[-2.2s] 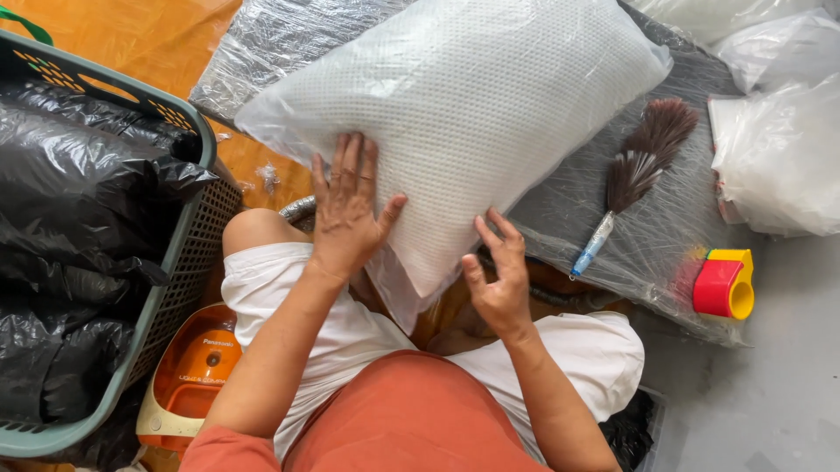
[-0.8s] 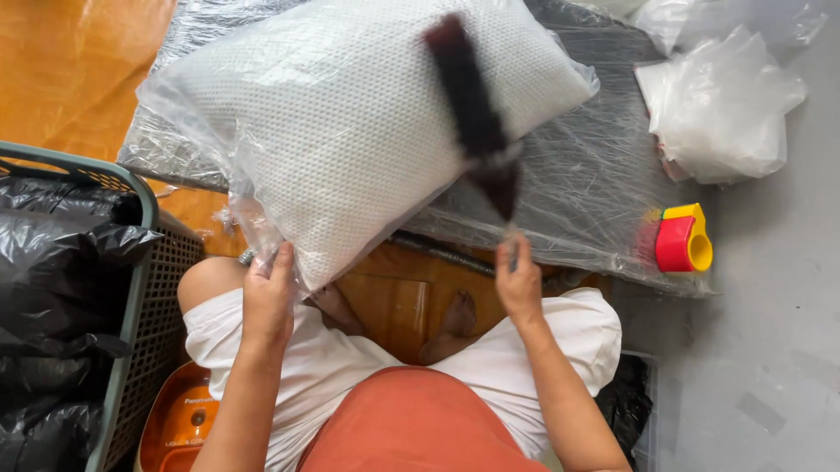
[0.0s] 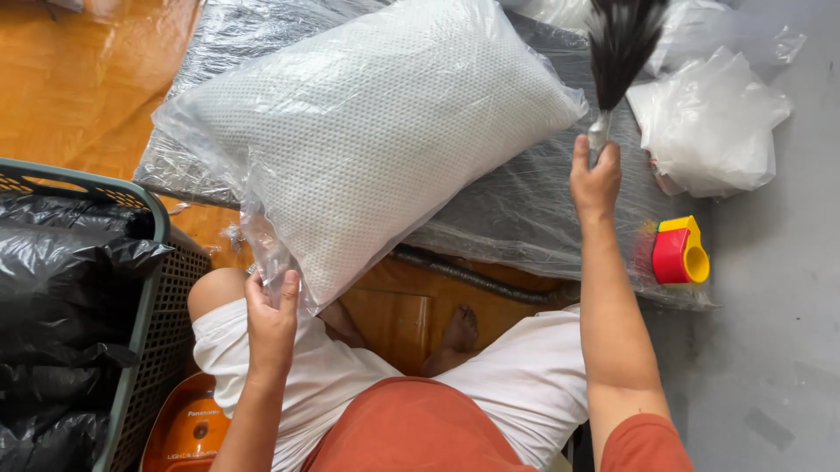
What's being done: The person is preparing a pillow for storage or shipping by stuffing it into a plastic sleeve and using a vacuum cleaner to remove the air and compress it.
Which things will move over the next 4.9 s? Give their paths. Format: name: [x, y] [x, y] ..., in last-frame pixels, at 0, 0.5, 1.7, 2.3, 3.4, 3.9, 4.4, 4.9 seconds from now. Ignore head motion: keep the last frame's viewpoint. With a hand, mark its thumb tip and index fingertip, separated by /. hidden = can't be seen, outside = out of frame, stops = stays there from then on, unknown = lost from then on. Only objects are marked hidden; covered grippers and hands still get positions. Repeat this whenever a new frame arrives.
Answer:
white pillow in clear plastic sleeve: [367, 131] [372, 141] [412, 148] [402, 157] [395, 171] [386, 203] [376, 202] [395, 155]
brown feather duster with blue handle: [617, 59] [576, 60] [551, 183] [463, 206] [340, 315] [519, 135] [545, 83] [474, 114]
left hand: [294, 276]/[272, 266] [303, 268]/[276, 259] [324, 175]/[263, 138] [348, 228]/[321, 200] [292, 206]/[265, 182] [283, 222]/[232, 189] [290, 313]/[256, 311] [341, 220]/[339, 244]
right hand: [578, 139]/[592, 150] [558, 144]/[568, 158] [558, 291]/[557, 302] [464, 333]/[469, 320] [451, 358]/[464, 349] [529, 270]/[528, 272] [573, 193]/[586, 182] [527, 224]/[533, 211]

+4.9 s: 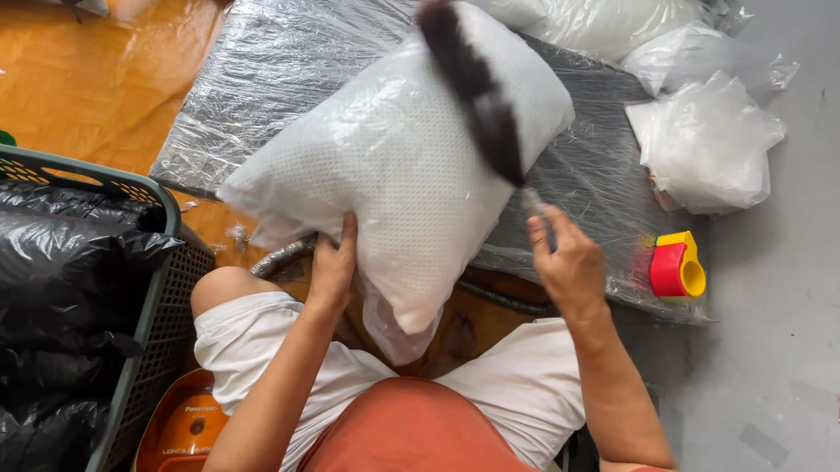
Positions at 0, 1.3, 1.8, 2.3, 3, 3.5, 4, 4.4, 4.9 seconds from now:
white pillow in clear plastic sleeve: [407, 157] [423, 159] [419, 172] [420, 165] [403, 141] [391, 137] [381, 141] [381, 141] [389, 140]
brown feather duster with blue handle: [486, 118] [341, 287] [598, 143] [604, 171] [532, 149] [603, 106] [514, 201] [551, 152] [597, 166]
left hand: [353, 216]/[348, 241] [298, 282]/[298, 275] [365, 299]/[374, 309] [342, 297]/[353, 308] [216, 207]/[204, 200] [344, 256]/[334, 244] [320, 228]/[326, 219] [327, 229]/[326, 227] [193, 133]/[206, 136]
right hand: [531, 227]/[538, 215] [442, 359]/[430, 319] [584, 242]/[594, 229] [572, 232]/[562, 243] [576, 255]/[588, 233] [586, 191]/[583, 196] [547, 305]/[557, 292] [560, 268]/[560, 276] [523, 278]/[527, 274]

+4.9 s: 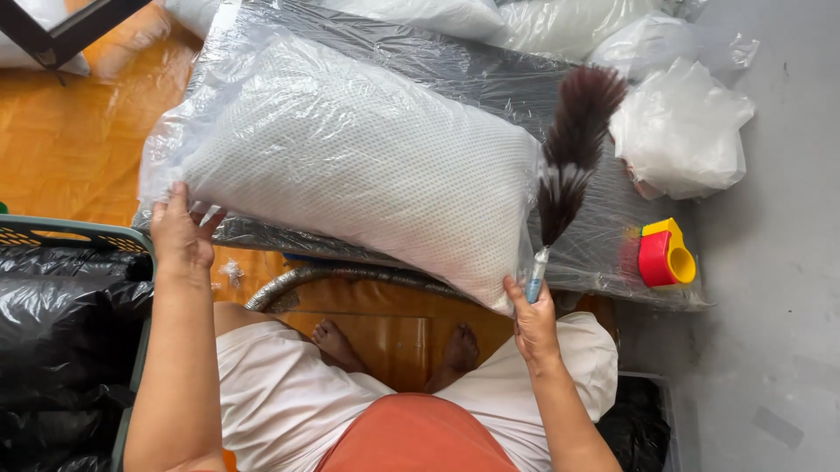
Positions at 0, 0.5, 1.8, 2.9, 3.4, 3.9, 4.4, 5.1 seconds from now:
white pillow in clear plastic sleeve: [361, 164] [406, 198] [436, 88] [447, 129] [446, 124] [451, 119] [447, 123] [450, 133]
brown feather duster with blue handle: [568, 164] [800, 182] [661, 131] [338, 203] [318, 139] [272, 170] [649, 160] [671, 167]
left hand: [167, 183]/[182, 184] [170, 177]/[175, 172] [277, 92]/[272, 105] [261, 212]/[274, 217] [266, 213]/[275, 219] stops
right hand: [510, 284]/[515, 278] [691, 248]/[694, 243] [575, 170]/[580, 186] [424, 275]/[415, 251] [360, 216]/[353, 203] [327, 205]/[316, 213] [614, 189]/[613, 183] [615, 212]/[612, 223]

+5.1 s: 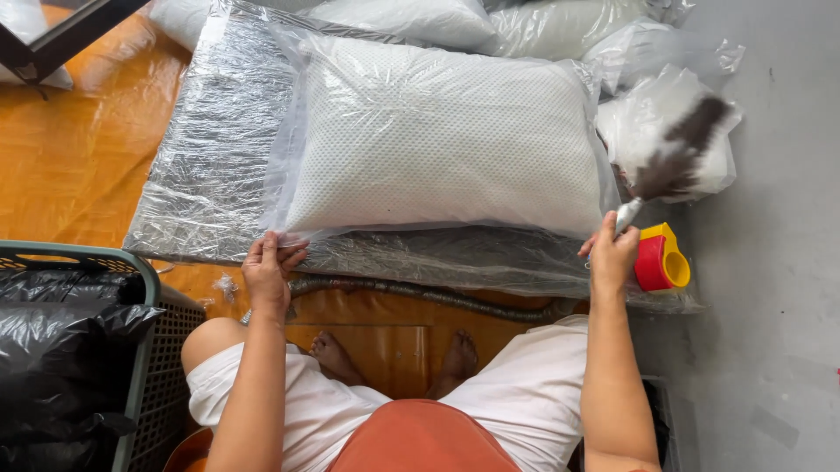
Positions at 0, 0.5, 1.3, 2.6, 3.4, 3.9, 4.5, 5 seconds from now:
white pillow in clear plastic sleeve: [444, 142] [442, 144] [439, 168] [440, 171] [430, 165] [430, 172] [429, 172] [438, 172]
brown feather duster with blue handle: [667, 168] [650, 145] [510, 170] [648, 162] [354, 147] [465, 180] [451, 215] [623, 259]
left hand: [265, 235]/[275, 242] [266, 245]/[274, 253] [422, 168]/[411, 126] [385, 203]/[350, 157] [342, 212]/[303, 172] [260, 251]/[249, 237] [269, 250]/[259, 239] [287, 249]/[281, 240]
right hand: [613, 215]/[610, 225] [589, 224]/[594, 235] [534, 292]/[550, 257] [642, 229]/[653, 212] [462, 223]/[456, 186] [503, 308]/[508, 288] [478, 330]/[481, 312] [572, 329]/[548, 322]

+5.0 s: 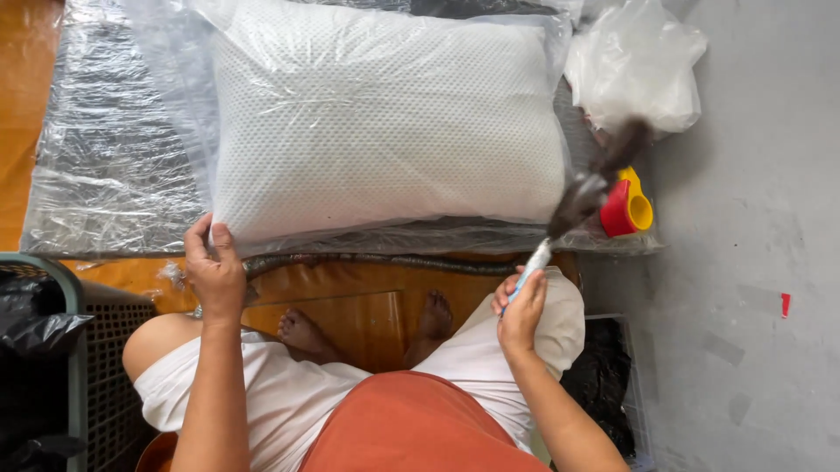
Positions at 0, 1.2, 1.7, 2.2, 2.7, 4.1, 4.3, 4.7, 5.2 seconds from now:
white pillow in clear plastic sleeve: [383, 121] [402, 144] [402, 153] [402, 159] [394, 162] [384, 135] [358, 147] [369, 172] [358, 178]
brown feather duster with blue handle: [584, 197] [284, 284] [302, 245] [609, 79] [574, 63] [568, 153] stops
left hand: [221, 225]/[213, 215] [400, 342]/[398, 307] [315, 305]/[327, 298] [311, 297]/[324, 304] [314, 294]/[328, 300] [253, 250]/[255, 251] [246, 248]/[254, 257] [218, 280]/[243, 270] [382, 317]/[387, 303]
right hand: [537, 273]/[514, 269] [417, 337]/[399, 297] [440, 339]/[427, 301] [602, 169]/[616, 147] [586, 163]/[597, 148] [458, 221]/[459, 211] [465, 190]/[459, 176] [484, 277]/[485, 263] [516, 278]/[510, 280]

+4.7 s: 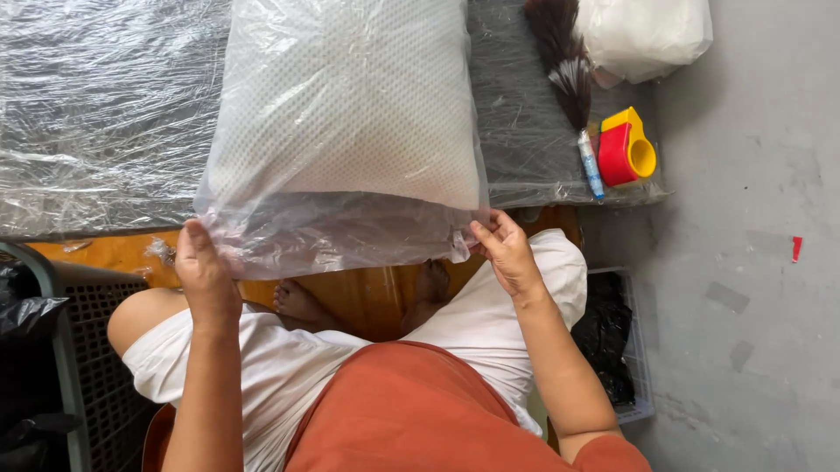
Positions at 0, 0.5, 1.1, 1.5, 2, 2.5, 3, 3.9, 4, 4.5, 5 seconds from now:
white pillow in clear plastic sleeve: [348, 111] [337, 119] [337, 124] [333, 128] [328, 135] [328, 135] [328, 140] [324, 138] [326, 138] [330, 135] [333, 135]
vacuum hose with grey nozzle: [518, 216] [518, 216] [510, 214] [500, 240] [517, 231] [465, 242] [459, 263] [453, 296] [472, 288] [463, 284] [472, 262]
left hand: [186, 227]/[215, 217] [369, 266]/[374, 253] [419, 257]/[425, 252] [430, 256]/[433, 250] [442, 258]/[438, 253] [445, 254]/[439, 257] [440, 243]/[446, 250] [439, 250]/[440, 251] [435, 250]/[436, 255] [435, 253]/[433, 244] [426, 254]/[418, 245]
right hand: [473, 222]/[474, 209] [508, 226]/[502, 229] [504, 234]/[521, 223] [488, 265]/[495, 245] [495, 258]/[513, 247] [458, 256]/[477, 240] [467, 268]/[481, 252] [459, 304]/[478, 283] [470, 302]/[486, 282] [448, 304]/[450, 279] [451, 283]/[461, 248]

